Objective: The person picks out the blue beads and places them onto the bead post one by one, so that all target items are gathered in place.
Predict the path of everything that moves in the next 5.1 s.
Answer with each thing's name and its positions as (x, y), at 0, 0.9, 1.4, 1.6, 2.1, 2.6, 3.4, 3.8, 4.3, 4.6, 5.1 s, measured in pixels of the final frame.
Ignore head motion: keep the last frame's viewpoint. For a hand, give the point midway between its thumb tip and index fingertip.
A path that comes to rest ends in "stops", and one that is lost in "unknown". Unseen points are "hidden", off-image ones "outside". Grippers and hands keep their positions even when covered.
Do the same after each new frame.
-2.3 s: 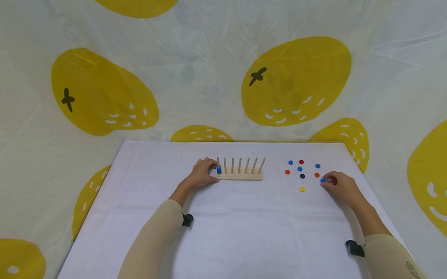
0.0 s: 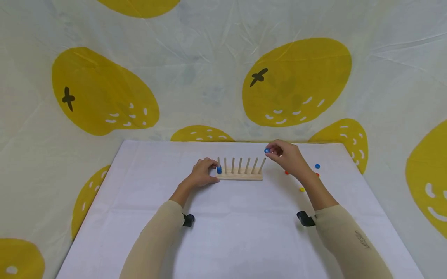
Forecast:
blue bead: (267, 150) (230, 153) (220, 156) (219, 156) (218, 158) (219, 158) (219, 166) stops
right hand: (272, 153) (234, 155) (225, 158) (224, 159) (223, 160) (223, 160) (226, 158) (240, 156) (270, 154) (287, 155) (294, 159)

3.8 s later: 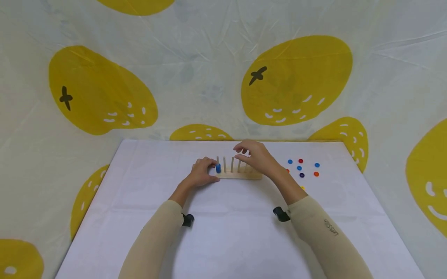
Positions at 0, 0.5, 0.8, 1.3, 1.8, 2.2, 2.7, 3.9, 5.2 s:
blue bead: (290, 161) hidden hidden hidden (290, 162) (290, 161) (290, 161) (264, 150) (219, 155)
right hand: (239, 154) (270, 152) (287, 154) (294, 158) (295, 162) (295, 163) (294, 163) (268, 152) (223, 156)

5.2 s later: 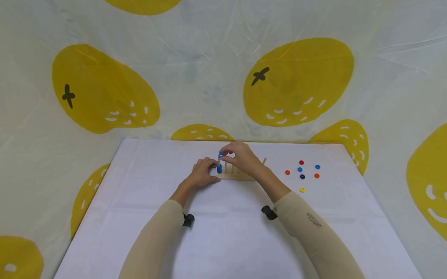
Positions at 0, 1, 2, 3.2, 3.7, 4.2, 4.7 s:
right hand: (224, 156) (223, 159) (232, 156) (294, 158) (303, 166) (306, 169) (304, 171)

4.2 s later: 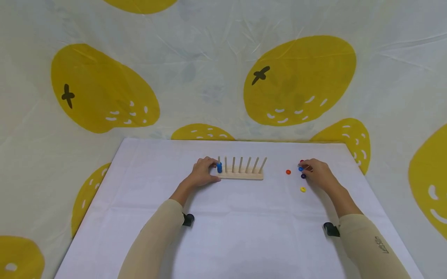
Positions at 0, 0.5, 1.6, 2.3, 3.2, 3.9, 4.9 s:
blue bead: (300, 168) (301, 169) (298, 160) (274, 150) (241, 150) (223, 154) (219, 157)
right hand: (307, 170) (305, 171) (303, 161) (279, 152) (244, 153) (228, 156) (222, 158)

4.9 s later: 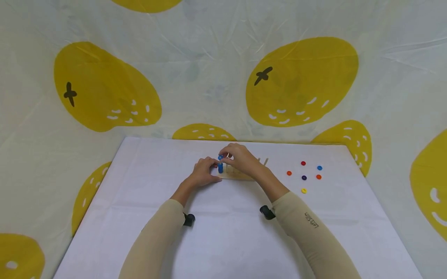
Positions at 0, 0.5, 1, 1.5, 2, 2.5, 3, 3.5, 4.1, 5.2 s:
blue bead: (319, 167) (319, 167) (319, 167) (319, 167) (319, 167) (320, 167) (321, 166) (320, 167) (320, 167) (305, 154)
right hand: (224, 158) (226, 158) (233, 156) (254, 155) (284, 156) (315, 160) (324, 166) (325, 170) (325, 170) (309, 156)

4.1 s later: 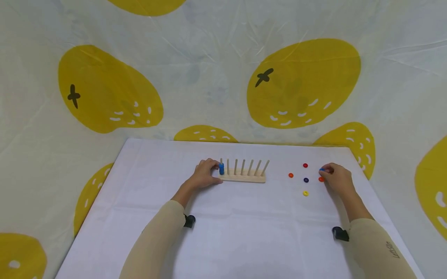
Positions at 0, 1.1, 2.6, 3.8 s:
blue bead: (322, 169) (306, 156) (230, 154) (221, 159)
right hand: (327, 172) (311, 158) (234, 155) (225, 160)

